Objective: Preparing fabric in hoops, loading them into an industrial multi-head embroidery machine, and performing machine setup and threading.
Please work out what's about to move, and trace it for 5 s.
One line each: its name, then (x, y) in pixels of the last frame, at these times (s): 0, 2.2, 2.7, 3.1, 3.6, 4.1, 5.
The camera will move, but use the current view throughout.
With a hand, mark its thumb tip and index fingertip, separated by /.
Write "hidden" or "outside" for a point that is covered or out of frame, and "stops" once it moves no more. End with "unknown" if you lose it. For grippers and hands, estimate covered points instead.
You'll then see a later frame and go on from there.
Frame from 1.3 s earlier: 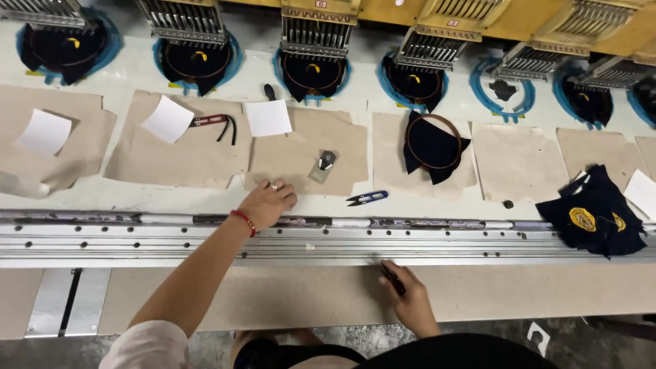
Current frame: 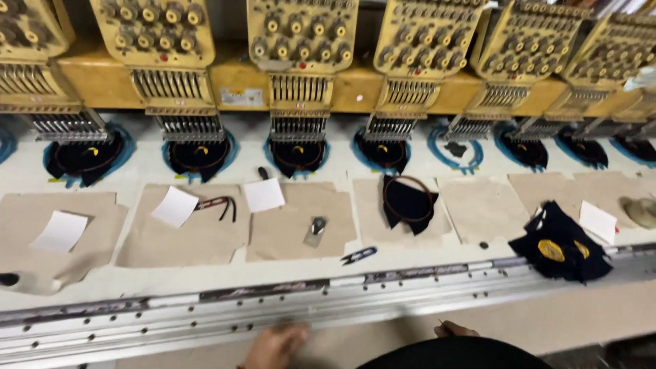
red-handled thread snips: (444, 327) hidden (235, 170) (213, 157) (224, 146) stops
fine embroidery thread: hidden (166, 7) (198, 124) (192, 134) (182, 112) (196, 53) (193, 49)
left hand: (305, 339)/(308, 330) (167, 19)/(169, 26) (193, 134)/(196, 133) (190, 136)/(192, 137) (192, 117)/(195, 119) (196, 61)/(205, 62) (199, 55)/(204, 58)

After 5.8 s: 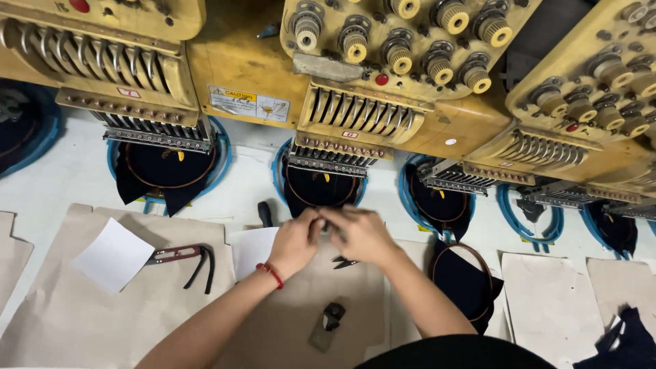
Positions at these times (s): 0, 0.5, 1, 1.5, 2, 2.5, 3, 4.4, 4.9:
fine embroidery thread: (322, 215) (334, 170) (333, 171) (330, 171) (321, 192) (323, 179) stops
left hand: (321, 218)/(320, 220) (324, 175)/(330, 176) (324, 171)/(322, 176) (327, 170)/(320, 179) (315, 192)/(318, 192) (315, 182)/(324, 178) (316, 183)/(324, 178) (318, 181)/(328, 173) (318, 181)/(328, 173)
right hand: (333, 226)/(321, 212) (340, 166)/(340, 164) (342, 166)/(341, 165) (334, 166)/(334, 165) (327, 191)/(322, 189) (328, 183)/(329, 181) stops

